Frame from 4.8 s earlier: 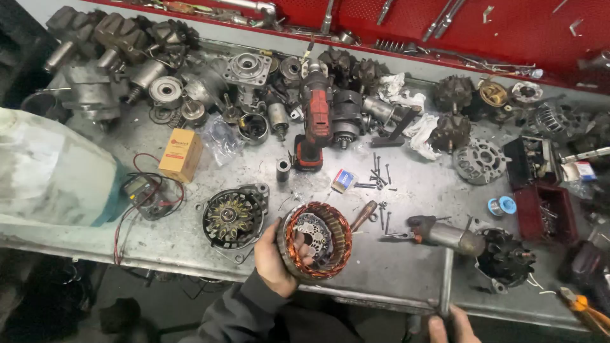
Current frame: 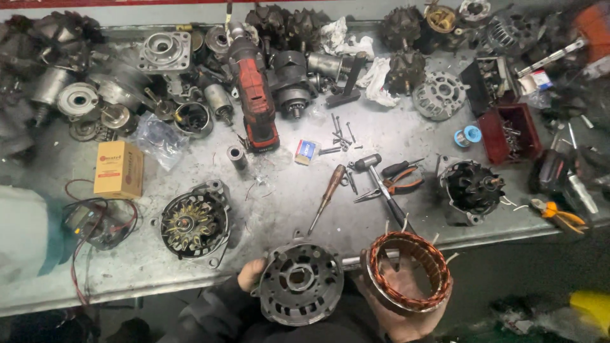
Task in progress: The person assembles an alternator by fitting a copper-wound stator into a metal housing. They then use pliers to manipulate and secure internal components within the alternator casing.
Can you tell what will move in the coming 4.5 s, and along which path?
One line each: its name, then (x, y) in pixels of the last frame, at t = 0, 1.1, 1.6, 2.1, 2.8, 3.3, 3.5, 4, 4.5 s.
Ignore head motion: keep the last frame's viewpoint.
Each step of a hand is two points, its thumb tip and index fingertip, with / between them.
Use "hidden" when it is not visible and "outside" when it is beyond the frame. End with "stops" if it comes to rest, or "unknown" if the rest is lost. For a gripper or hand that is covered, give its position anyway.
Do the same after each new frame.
copper-wound stator ring: hidden (405, 280) (409, 299) (377, 297) (363, 314) (355, 316) (355, 318) (358, 319) (362, 318)
gray slotted alternator housing: (300, 282) (305, 263) (315, 287) (315, 284) (318, 287) (317, 292) (316, 293) (317, 297) (321, 296)
left hand: (261, 258)/(289, 252) (278, 237)/(296, 238) (297, 247)/(317, 259) (299, 249)/(309, 252) (297, 299)/(327, 254) outside/(339, 264) (314, 342)/(339, 266) outside/(342, 272) (308, 330)/(341, 273)

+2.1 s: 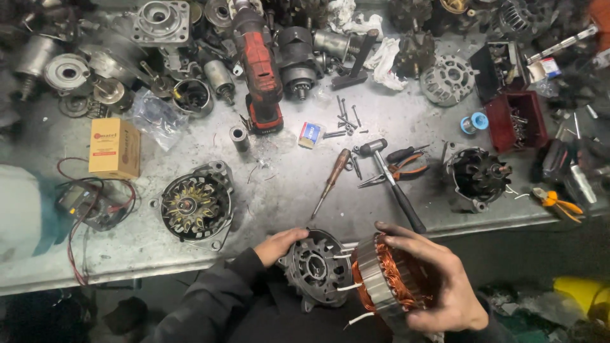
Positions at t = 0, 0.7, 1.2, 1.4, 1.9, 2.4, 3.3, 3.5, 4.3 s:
copper-wound stator ring: (389, 284) (375, 300) (366, 302) (366, 304) (368, 305) (372, 303) (362, 297) (352, 286) (347, 302)
gray slotted alternator housing: (319, 269) (328, 273) (326, 277) (325, 279) (326, 283) (330, 281) (327, 281) (332, 280) (330, 290)
left hand: (304, 234)/(314, 237) (307, 284)/(336, 240) (317, 330)/(349, 250) (322, 327)/(348, 252) (320, 327)/(352, 258) (317, 315)/(350, 259) (320, 340)/(356, 260) (317, 328)/(348, 257) (308, 330)/(337, 254)
right hand: (415, 318)/(388, 239) (353, 338)/(389, 263) (343, 341)/(384, 280) (342, 342)/(387, 287) (341, 336)/(384, 297) (350, 334)/(386, 298) (338, 324)/(380, 298) (337, 307)/(375, 279) outside/(369, 292)

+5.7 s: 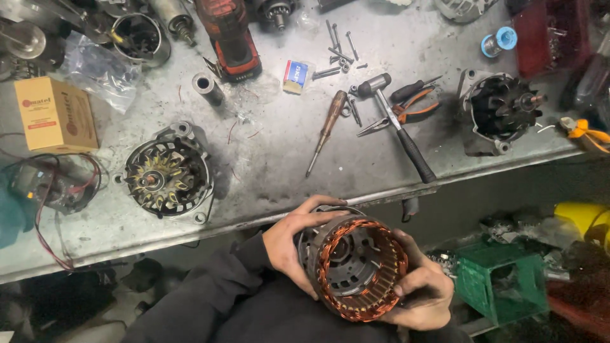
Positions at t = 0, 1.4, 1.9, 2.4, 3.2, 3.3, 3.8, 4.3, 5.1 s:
copper-wound stator ring: (358, 269) (359, 265) (360, 261) (363, 262) (365, 258) (366, 257) (366, 252) (360, 253) (356, 260)
gray slotted alternator housing: (334, 252) (331, 253) (335, 254) (339, 252) (342, 246) (342, 245) (341, 244) (342, 241) (342, 248)
left hand: (312, 300)/(349, 217) (319, 298)/(346, 217) (318, 293)/(348, 217) (320, 293)/(354, 216) (320, 288)/(358, 211) (322, 286)/(357, 209) (321, 283)/(351, 212) (324, 287)/(352, 212) (318, 296)/(347, 210)
right hand: (376, 316)/(401, 291) (379, 309)/(399, 285) (377, 310)/(398, 284) (382, 311)/(402, 286) (383, 305)/(405, 281) (384, 305)/(407, 280) (384, 302)/(405, 276) (378, 302)/(403, 277) (372, 309)/(398, 283)

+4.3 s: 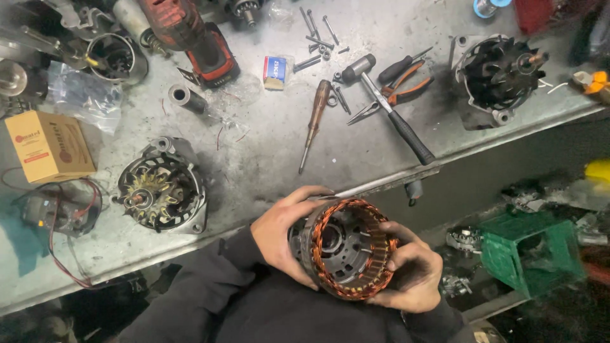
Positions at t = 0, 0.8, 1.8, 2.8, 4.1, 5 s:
copper-wound stator ring: (351, 249) (347, 256) (345, 256) (339, 257) (349, 247) (341, 250)
left hand: (313, 287)/(335, 209) (308, 297)/(328, 208) (309, 298)/(326, 212) (301, 299)/(322, 212) (309, 279)/(314, 216) (299, 280)/(303, 215)
right hand: (373, 297)/(396, 270) (366, 305)/(391, 276) (367, 301)/(386, 273) (365, 309)/(383, 276) (366, 298)/(387, 270) (358, 299)/(378, 277)

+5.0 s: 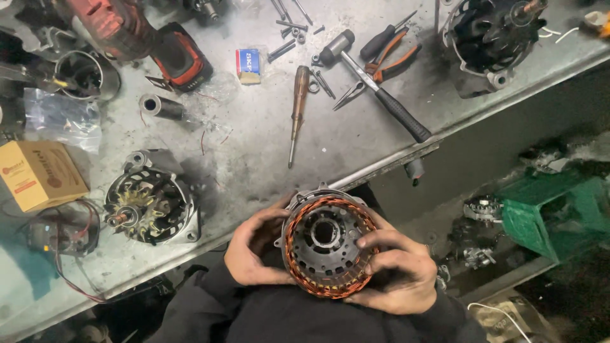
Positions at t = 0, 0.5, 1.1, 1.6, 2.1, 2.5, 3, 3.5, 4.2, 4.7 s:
copper-wound stator ring: (329, 247) (332, 247) (333, 252) (343, 247) (357, 245) (368, 254) (367, 248) (368, 245) (356, 242) (354, 245)
gray slotted alternator housing: (324, 234) (325, 235) (322, 241) (324, 237) (323, 238) (332, 249) (329, 247) (333, 250) (320, 245) (320, 249)
left hand: (291, 280)/(290, 212) (287, 261)/(292, 213) (278, 245)/(282, 199) (282, 232)/(321, 189) (312, 262)/(321, 182) (317, 312)/(323, 191) (325, 308)/(314, 196) (332, 309)/(309, 197) (325, 304)/(305, 190) (322, 308)/(323, 205)
right hand: (350, 297)/(369, 273) (351, 296)/(371, 271) (354, 299)/(376, 272) (358, 296)/(380, 269) (344, 298)/(376, 196) (357, 305)/(384, 201) (368, 295)/(383, 192) (360, 295)/(385, 189) (353, 291)/(372, 185) (350, 291)/(364, 190)

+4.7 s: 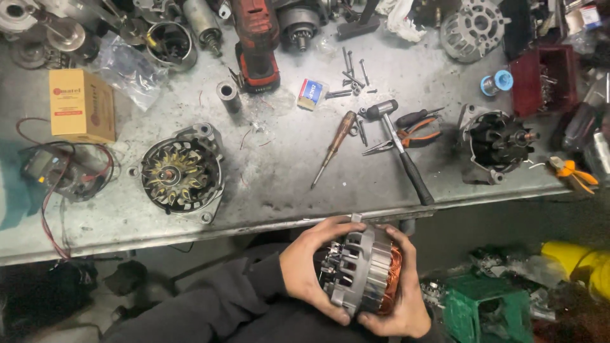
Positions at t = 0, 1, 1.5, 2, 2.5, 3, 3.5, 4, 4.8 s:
copper-wound stator ring: (380, 272) (399, 266) (343, 244) (362, 237) (352, 235) (340, 236) (348, 244) (353, 249) (338, 238)
gray slotted alternator housing: (347, 267) (356, 263) (362, 277) (367, 269) (367, 268) (367, 257) (377, 265) (378, 268) (365, 256)
left hand: (342, 320)/(366, 228) (328, 209)/(356, 227) (336, 227)/(352, 221) (341, 286)/(347, 209) (347, 268)/(357, 215) (342, 229)/(357, 230) (356, 253)/(367, 248) (358, 248)/(373, 246) (340, 235)/(355, 234)
right hand: (363, 314)/(393, 228) (403, 309)/(396, 219) (410, 248)/(367, 226) (416, 274)/(382, 218) (415, 251)/(380, 225) (370, 303)/(396, 214) (354, 307)/(400, 223) (351, 310)/(403, 227) (342, 297)/(401, 245)

